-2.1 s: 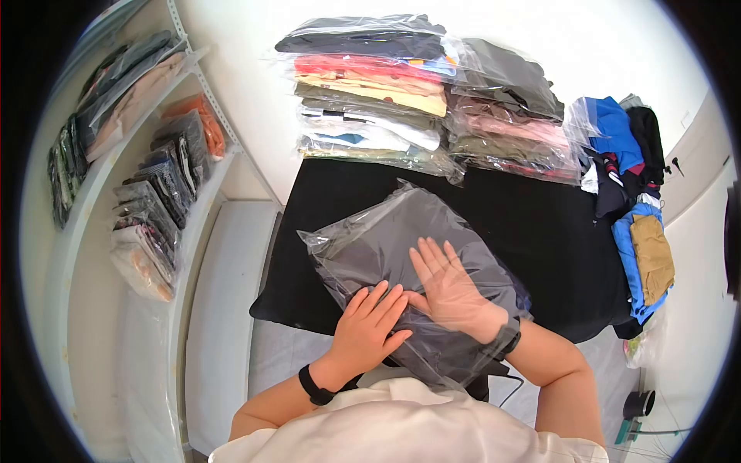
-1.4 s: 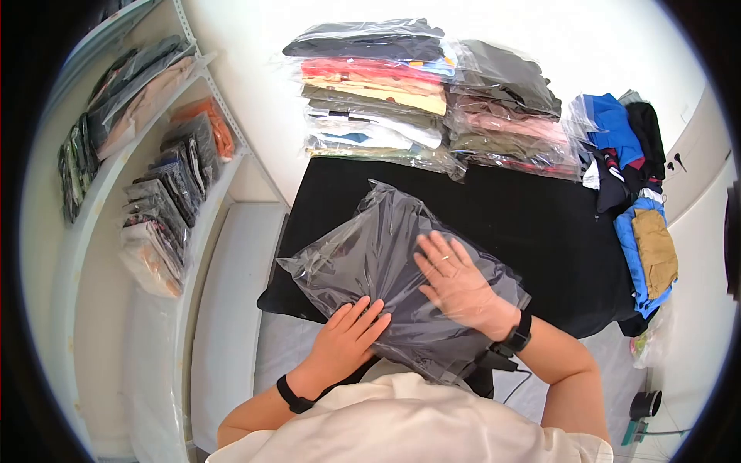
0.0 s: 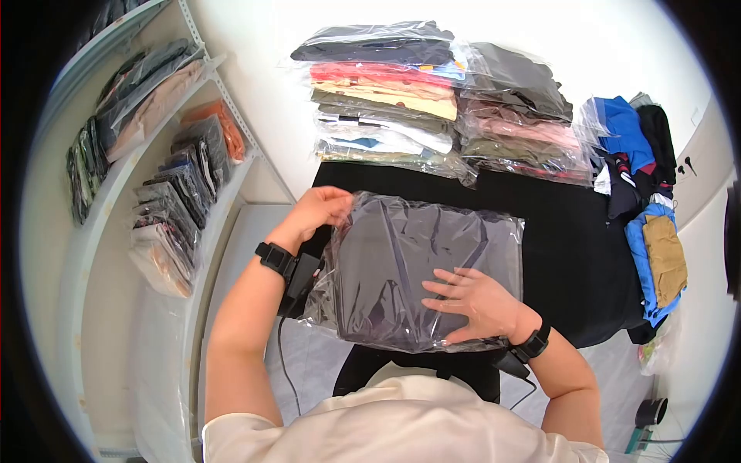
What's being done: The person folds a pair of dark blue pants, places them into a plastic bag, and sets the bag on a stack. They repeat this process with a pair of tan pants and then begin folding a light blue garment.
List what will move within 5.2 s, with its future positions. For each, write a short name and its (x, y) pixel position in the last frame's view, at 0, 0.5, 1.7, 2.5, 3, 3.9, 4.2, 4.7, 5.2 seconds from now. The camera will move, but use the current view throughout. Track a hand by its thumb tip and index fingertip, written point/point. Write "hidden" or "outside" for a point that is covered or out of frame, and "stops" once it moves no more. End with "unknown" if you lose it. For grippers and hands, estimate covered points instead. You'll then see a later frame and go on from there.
dark blue pants in clear plastic bag: (424, 273) (418, 278) (412, 270) (413, 266) (379, 248) (448, 239) (476, 249) (467, 253) (480, 261)
left hand: (347, 195)/(347, 196) (330, 192)/(333, 196) (405, 317)/(407, 282) (398, 318)/(394, 273) (401, 305)/(417, 287) (432, 378)/(461, 348) (433, 323)/(446, 292) (402, 273)/(384, 239) (430, 283)/(418, 266)
right hand: (446, 341)/(430, 302) (456, 352)/(437, 316) (400, 272)/(375, 243) (506, 243)/(512, 234) (476, 226)/(475, 228) (552, 152)/(541, 167) (559, 222)/(563, 207) (518, 259)/(519, 244) (489, 327)/(462, 336)

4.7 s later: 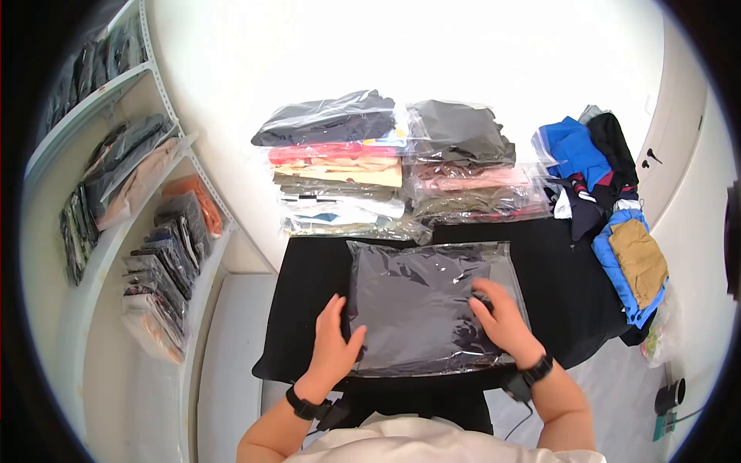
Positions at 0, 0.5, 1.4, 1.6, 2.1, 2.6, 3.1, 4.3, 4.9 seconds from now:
dark blue pants in clear plastic bag: (428, 307) (442, 313) (524, 225) (524, 97) (466, 125) stops
tan cargo pants: (639, 260) (639, 260) (639, 260) (639, 260) (639, 260) (639, 260) (639, 260) (639, 257) (652, 244)
left hand: (365, 334)/(347, 305) (391, 340)/(382, 326) (361, 347)/(353, 351) (358, 348)/(352, 353) (357, 348)/(351, 354) (357, 346)/(350, 353) (359, 347)/(353, 353) (370, 346)/(362, 351) (368, 345)/(361, 349)
right hand: (471, 306)/(471, 292) (454, 371)/(431, 382) (590, 211)/(584, 212) (576, 102)/(564, 92) (501, 133)/(508, 148) (497, 122)/(495, 130) (458, 142)/(466, 155) (650, 284)/(659, 285) (673, 241)/(671, 241)

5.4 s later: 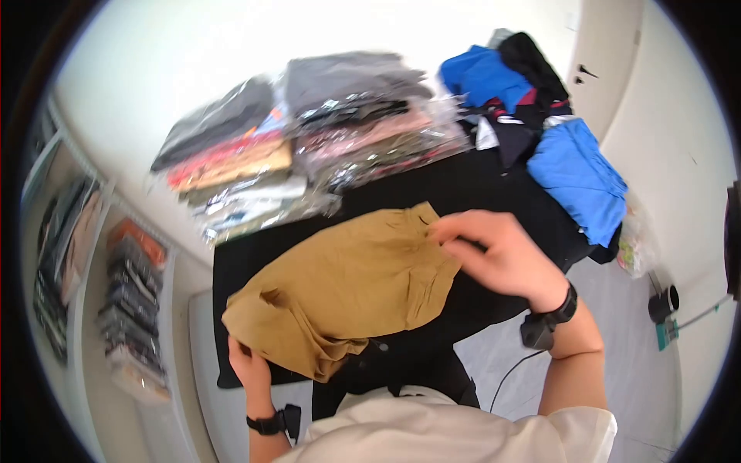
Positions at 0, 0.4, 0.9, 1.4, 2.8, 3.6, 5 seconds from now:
tan cargo pants: (347, 284) (315, 294) (254, 317) (241, 333) (169, 289) (325, 298) (295, 272)
left hand: (253, 336)/(249, 333) (296, 351)/(263, 322) (168, 350)/(172, 330) (174, 338)/(167, 327) unknown
right hand: (449, 252)/(438, 233) (427, 268)/(433, 241) (429, 268)/(437, 258) (413, 266)/(403, 245) (354, 273)/(339, 260) (459, 243)/(474, 214) (498, 208)/(492, 211)

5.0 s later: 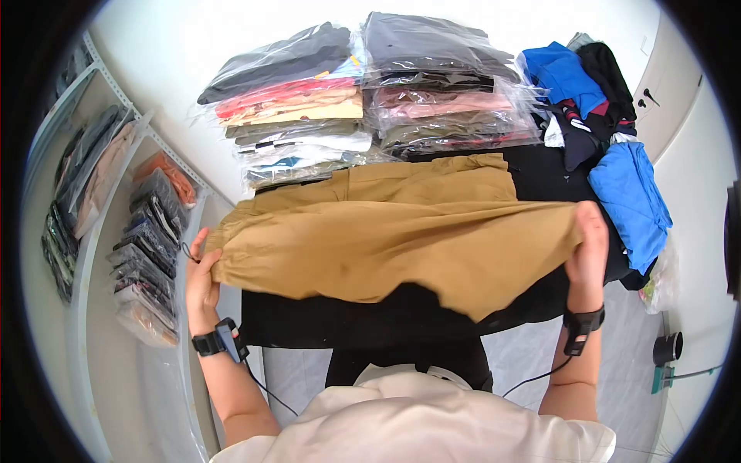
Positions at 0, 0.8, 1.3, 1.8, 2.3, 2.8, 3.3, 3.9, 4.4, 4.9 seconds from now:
tan cargo pants: (388, 237) (376, 269) (375, 290) (373, 279) (391, 305) (389, 259) (374, 257) (373, 258) (372, 258) (397, 217)
left hand: (220, 251)/(210, 231) (228, 318)/(222, 299) (183, 332)/(186, 311) (188, 331)/(179, 309) (162, 331)/(164, 313) (199, 299)/(210, 291) (223, 301)/(228, 296) (219, 310)/(223, 301) (214, 311)/(216, 301) (193, 251)/(197, 235)
right hand: (575, 212)/(568, 214) (527, 320)/(539, 298) (627, 279)/(622, 279) (489, 354)/(489, 325) (616, 326)/(617, 281) (570, 190)/(556, 175) (496, 219)/(504, 216) (485, 214)/(489, 213) (501, 206)/(508, 171) (593, 179)/(593, 152)

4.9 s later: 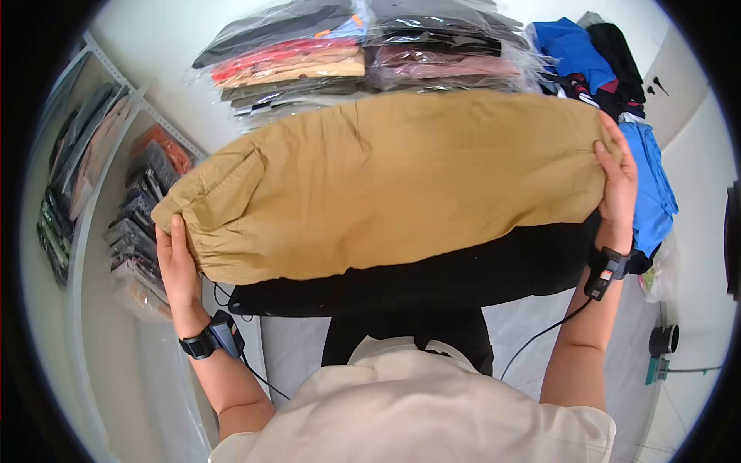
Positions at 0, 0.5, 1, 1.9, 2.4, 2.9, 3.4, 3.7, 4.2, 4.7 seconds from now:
tan cargo pants: (394, 183) (397, 227) (404, 229) (404, 229) (404, 229) (417, 224) (407, 223) (413, 221) (392, 230) (392, 230)
left hand: (179, 219)/(184, 203) (241, 228)/(238, 226) (321, 240)/(314, 208) (312, 232)/(298, 204) (285, 240)/(272, 213) (259, 244)/(251, 222) (266, 242)/(250, 223) (264, 242)/(248, 224) (264, 189)/(258, 177) (294, 210)/(299, 194)
right hand: (599, 144)/(599, 117) (538, 198)/(543, 177) (390, 239)/(387, 204) (421, 198)/(426, 163) (491, 186)/(506, 161) (545, 211)/(558, 198) (546, 214)/(553, 215) (549, 212)/(556, 209) (309, 338)/(299, 305) (289, 317)/(292, 340)

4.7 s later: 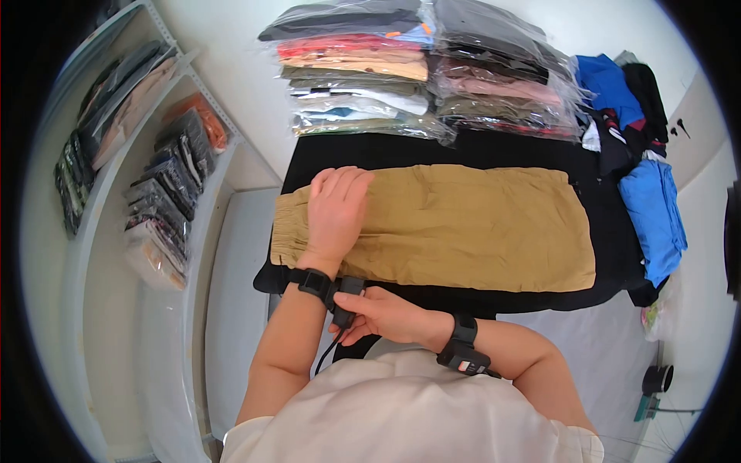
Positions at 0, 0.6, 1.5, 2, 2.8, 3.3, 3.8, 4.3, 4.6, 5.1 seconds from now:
tan cargo pants: (438, 228) (438, 228) (437, 232) (437, 232) (428, 228) (433, 232) (483, 229) (479, 235) (477, 235) (406, 232)
left hand: (359, 190)/(369, 175) (367, 182)/(372, 174) (376, 250)/(371, 212) unknown
right hand: (338, 293)/(332, 318) (344, 302)/(340, 305) (572, 243)/(587, 232) (575, 224)/(569, 213) (551, 204)/(546, 190) (588, 244)/(589, 240) (587, 244)/(588, 240) stops

